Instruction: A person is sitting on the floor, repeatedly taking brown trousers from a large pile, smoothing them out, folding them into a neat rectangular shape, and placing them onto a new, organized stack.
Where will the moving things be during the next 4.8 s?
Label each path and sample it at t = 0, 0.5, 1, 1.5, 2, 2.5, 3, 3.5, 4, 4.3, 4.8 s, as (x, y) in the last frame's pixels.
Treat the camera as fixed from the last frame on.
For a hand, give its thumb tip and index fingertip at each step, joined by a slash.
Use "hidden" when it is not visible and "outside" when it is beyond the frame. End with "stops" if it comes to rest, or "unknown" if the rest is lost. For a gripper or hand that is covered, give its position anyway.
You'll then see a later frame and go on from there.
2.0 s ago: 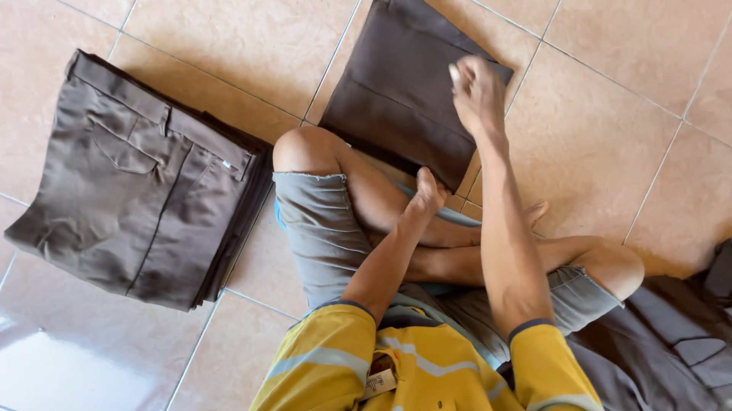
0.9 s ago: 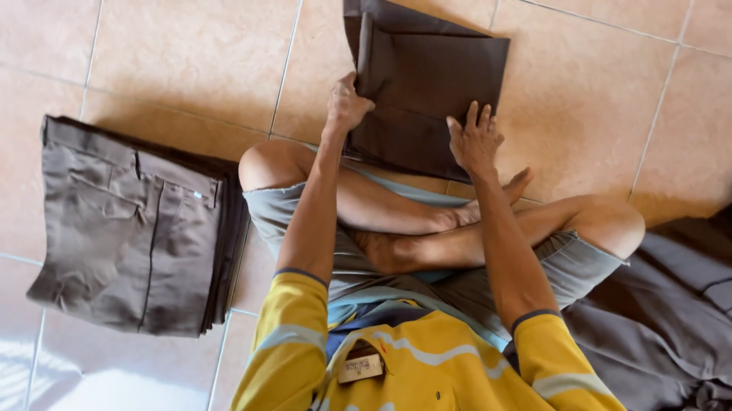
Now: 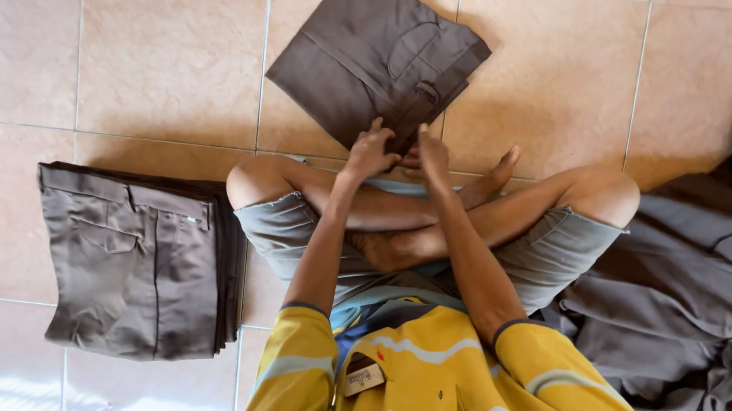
folded brown trousers: (377, 69) (402, 64) (408, 60) (416, 65) (409, 56) (414, 61) (392, 79) (393, 80) (393, 80) (393, 80) (405, 88)
left hand: (396, 157)/(391, 137) (418, 144)/(419, 131) (330, 109)/(315, 107) (359, 107)/(353, 107) (344, 57)/(325, 27) (365, 133)/(343, 107) (359, 122)/(329, 91) (375, 132)/(337, 95) (374, 131)/(336, 95) (372, 127)/(336, 93) (338, 101)/(322, 94)
right hand: (419, 123)/(416, 139) (470, 104)/(482, 105) (473, 116)/(485, 116) (396, 139)/(411, 101) (385, 144)/(393, 109) (391, 151)/(397, 117) (446, 118)/(474, 112) (404, 132)/(421, 101) (448, 116)/(474, 100) (443, 117)/(475, 100) (475, 103)/(477, 120)

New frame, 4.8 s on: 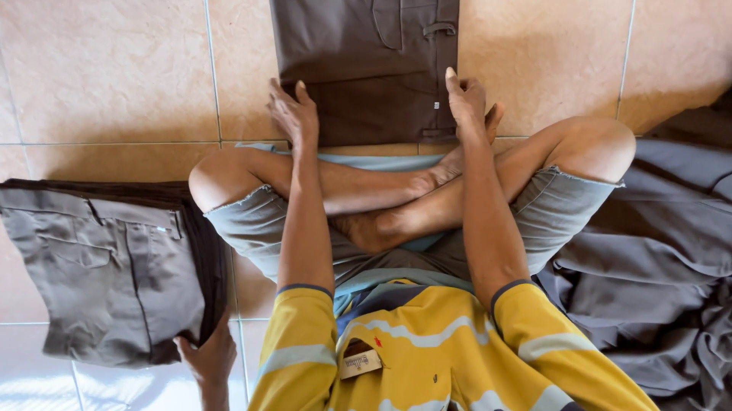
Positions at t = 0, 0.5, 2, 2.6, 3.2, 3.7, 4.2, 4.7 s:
folded brown trousers: (368, 64) (370, 74) (355, 53) (92, 194) (113, 283) (140, 269) (137, 245) (137, 245)
left hand: (299, 85)/(280, 80) (292, 84)/(271, 86) (265, 82)/(252, 82) outside (142, 346)/(158, 350) (177, 327)/(158, 344) (139, 228)/(90, 257) (289, 15)/outside
right hand: (448, 71)/(453, 89) (448, 70)/(457, 82) (422, 23)/(445, 20) (93, 79)/(127, 77) (120, 220)/(74, 206) (198, 227)/(164, 216) (184, 168)/(146, 127) (424, 21)/outside

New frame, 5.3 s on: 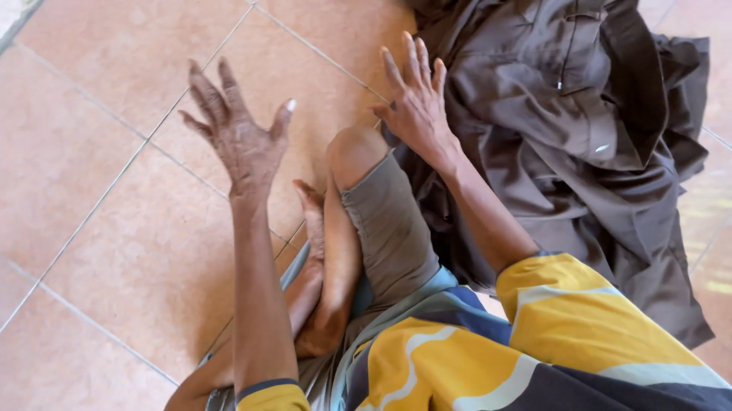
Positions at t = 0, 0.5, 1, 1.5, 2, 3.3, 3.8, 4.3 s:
loose brown trousers: (538, 74) (538, 74) (529, 73) (389, 71) (244, 162) (193, 257) (174, 276) (203, 298)
left hand: (292, 98)/(218, 59) (473, 99)/(437, 46) (485, 100)/(455, 76) (344, 68)/(323, 50) (123, 193)/(100, 201) (163, 313)/(166, 333) (142, 298)/(116, 299) unknown
right hand: (373, 110)/(385, 49) (506, 139)/(594, 89) (447, 149)/(453, 133) (344, 130)/(342, 115) (245, 207)/(225, 178) (266, 273)/(228, 254) (243, 304)/(232, 281) (270, 410)/(303, 364)

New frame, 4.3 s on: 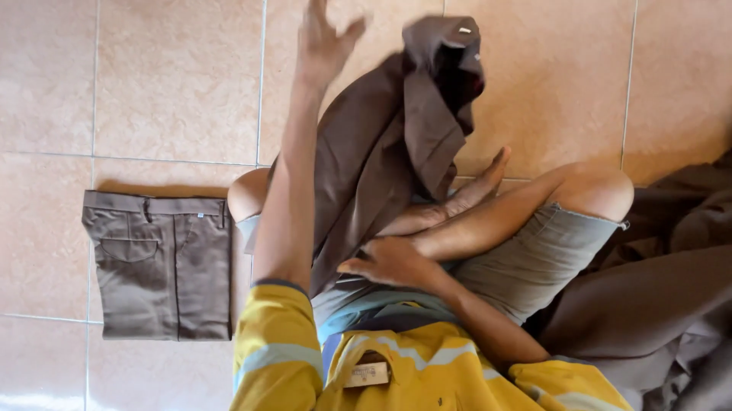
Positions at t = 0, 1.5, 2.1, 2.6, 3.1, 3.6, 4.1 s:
loose brown trousers: (383, 143) (353, 110) (359, 117) (344, 113) (341, 116) (336, 121) (343, 112)
right hand: (340, 264)/(372, 262) (414, 177)/(416, 168) (445, 126)/(456, 103) (451, 165)/(446, 152) (438, 157)/(439, 142) (429, 169)/(442, 154) (422, 168)/(437, 177)

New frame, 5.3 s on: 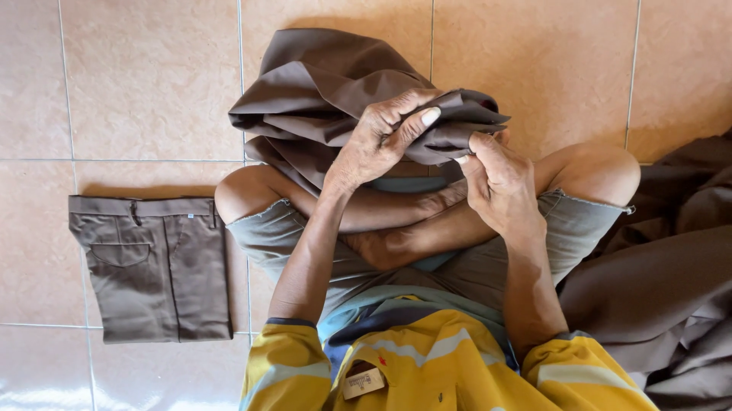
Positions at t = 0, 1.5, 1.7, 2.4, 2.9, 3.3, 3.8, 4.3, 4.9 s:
loose brown trousers: (349, 103) (429, 55) (431, 58) (422, 66) (417, 72) (418, 83) (422, 86) (408, 89) (414, 93)
left hand: (438, 113)/(456, 95) (262, 38)/(247, 34) (247, 98)/(238, 104) (252, 123)/(243, 126) (251, 125)/(246, 128) (255, 116)/(237, 124) (244, 119)/(239, 122) (233, 112)/(244, 111) (237, 115)/(248, 114)
right hand: (469, 154)/(462, 152) (498, 102)/(497, 107) (471, 128)/(467, 116) (446, 38)/(438, 9) unknown

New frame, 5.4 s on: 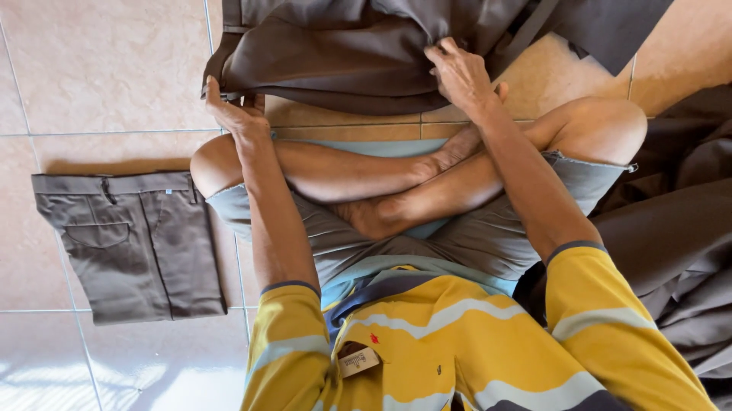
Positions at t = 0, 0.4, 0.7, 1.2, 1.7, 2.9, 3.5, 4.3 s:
loose brown trousers: (412, 48) (411, 44) (411, 43) (402, 46) (401, 52) (401, 48) (408, 26) (435, 10)
left hand: (210, 78)/(218, 73) (212, 80)/(217, 74) (213, 82)/(217, 71) (214, 82)/(216, 73) (211, 78)/(216, 68) (215, 67)/(217, 55) (211, 74)/(210, 64) (383, 34)/(395, 26)
right hand: (441, 67)/(432, 59) (458, 49)/(456, 38) (493, 19)/(490, 21) (476, 51)/(468, 35) (448, 101)/(447, 81) (415, 121)/(406, 101) (463, 77)/(453, 71) (424, 37)/(410, 25)

